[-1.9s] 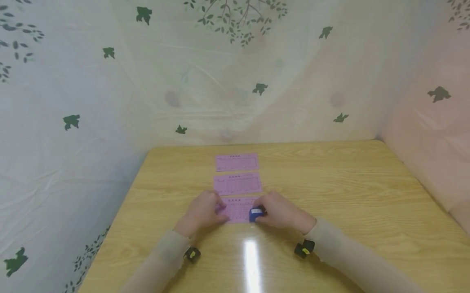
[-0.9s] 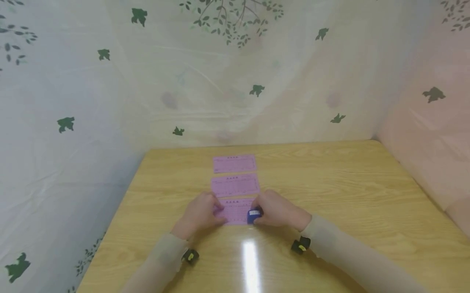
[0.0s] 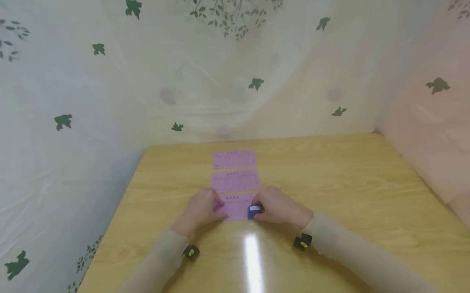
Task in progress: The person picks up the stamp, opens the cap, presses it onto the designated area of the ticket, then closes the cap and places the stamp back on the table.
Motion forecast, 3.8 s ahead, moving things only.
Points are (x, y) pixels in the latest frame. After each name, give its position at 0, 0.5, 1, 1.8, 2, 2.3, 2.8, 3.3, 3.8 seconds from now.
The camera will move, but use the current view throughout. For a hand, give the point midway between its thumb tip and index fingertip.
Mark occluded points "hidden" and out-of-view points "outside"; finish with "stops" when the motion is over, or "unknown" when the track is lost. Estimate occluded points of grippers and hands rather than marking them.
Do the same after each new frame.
blue stamp: (255, 212) (255, 211) (255, 211) (260, 199) (263, 197) (270, 192) (282, 185) (299, 180) (310, 181)
left hand: (226, 209) (226, 209) (227, 210) (227, 209) (227, 209) (226, 204) (253, 205) (280, 217) (285, 217)
right hand: (254, 215) (254, 214) (254, 214) (258, 204) (260, 200) (268, 194) (281, 186) (299, 181) (311, 183)

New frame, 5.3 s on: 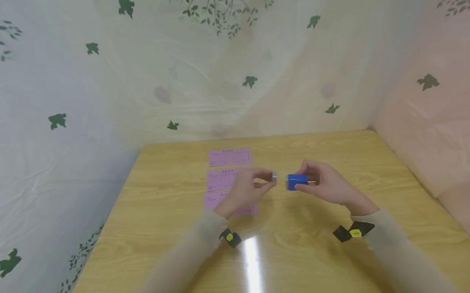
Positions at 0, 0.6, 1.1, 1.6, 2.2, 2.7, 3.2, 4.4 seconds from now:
blue stamp: (297, 181) (292, 182) (293, 182) (292, 182) (290, 183) (287, 181) (298, 170) (312, 174)
small gray stamp cap: (274, 177) (278, 180) (280, 182) (280, 182) (279, 183) (275, 182) (289, 176) (305, 181)
left hand: (275, 180) (280, 182) (282, 184) (282, 185) (281, 186) (278, 185) (266, 188) (260, 190)
right hand: (297, 184) (292, 183) (292, 184) (290, 185) (289, 186) (285, 182) (294, 172) (309, 176)

